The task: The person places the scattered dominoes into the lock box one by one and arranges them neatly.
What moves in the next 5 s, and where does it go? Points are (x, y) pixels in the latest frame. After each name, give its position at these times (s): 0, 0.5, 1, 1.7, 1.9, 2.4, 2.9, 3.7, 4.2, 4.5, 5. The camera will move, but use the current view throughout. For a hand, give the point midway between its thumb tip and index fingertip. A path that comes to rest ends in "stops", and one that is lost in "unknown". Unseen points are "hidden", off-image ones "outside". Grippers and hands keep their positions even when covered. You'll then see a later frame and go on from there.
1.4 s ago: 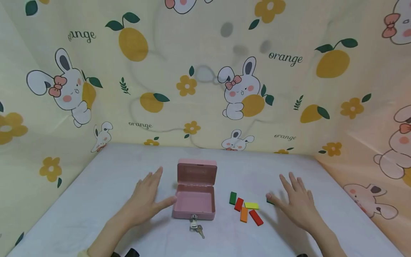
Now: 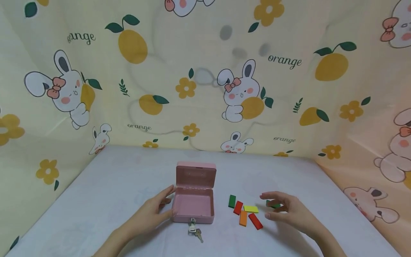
red domino: (256, 221) (256, 221) (256, 221) (256, 221) (256, 221) (256, 221) (258, 215) (260, 226) (258, 228) stops
right hand: (266, 203) (265, 212) (262, 215) (260, 219) (260, 219) (260, 220) (260, 220) (259, 223) stops

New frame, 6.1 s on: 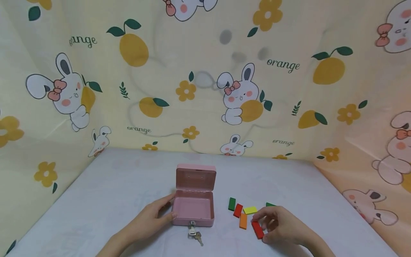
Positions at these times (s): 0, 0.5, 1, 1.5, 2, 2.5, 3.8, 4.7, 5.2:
red domino: (258, 229) (258, 225) (258, 218) (254, 215) (251, 214) (244, 210) (195, 201) (179, 205) (178, 206)
right hand: (261, 227) (261, 223) (260, 217) (256, 213) (252, 212) (246, 208) (199, 200) (184, 204) (184, 206)

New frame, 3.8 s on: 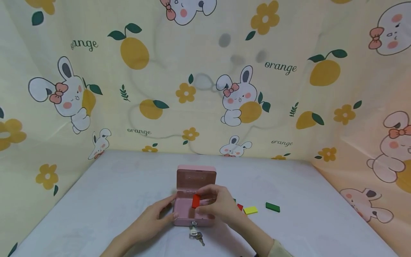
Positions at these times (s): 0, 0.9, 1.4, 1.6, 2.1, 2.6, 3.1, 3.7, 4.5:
red domino: (196, 201) (180, 206) stops
right hand: (200, 201) (185, 205) (185, 207) (185, 207) (185, 207) (185, 205) (188, 201) (209, 206) (237, 201)

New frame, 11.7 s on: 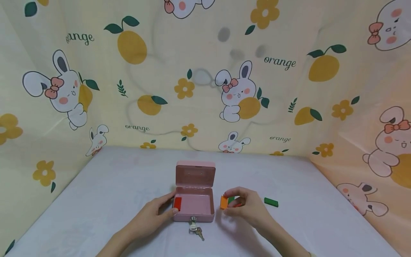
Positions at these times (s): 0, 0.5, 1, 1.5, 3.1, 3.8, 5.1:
orange domino: (224, 203) (210, 201) (200, 199) (191, 198) (184, 204) stops
right hand: (227, 202) (213, 200) (203, 199) (195, 197) (189, 203) stops

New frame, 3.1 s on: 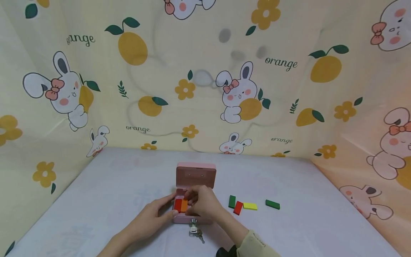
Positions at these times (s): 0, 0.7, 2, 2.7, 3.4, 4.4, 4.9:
right hand: (189, 205) (189, 204) (189, 203) (193, 201) (205, 202) (263, 190) (280, 192)

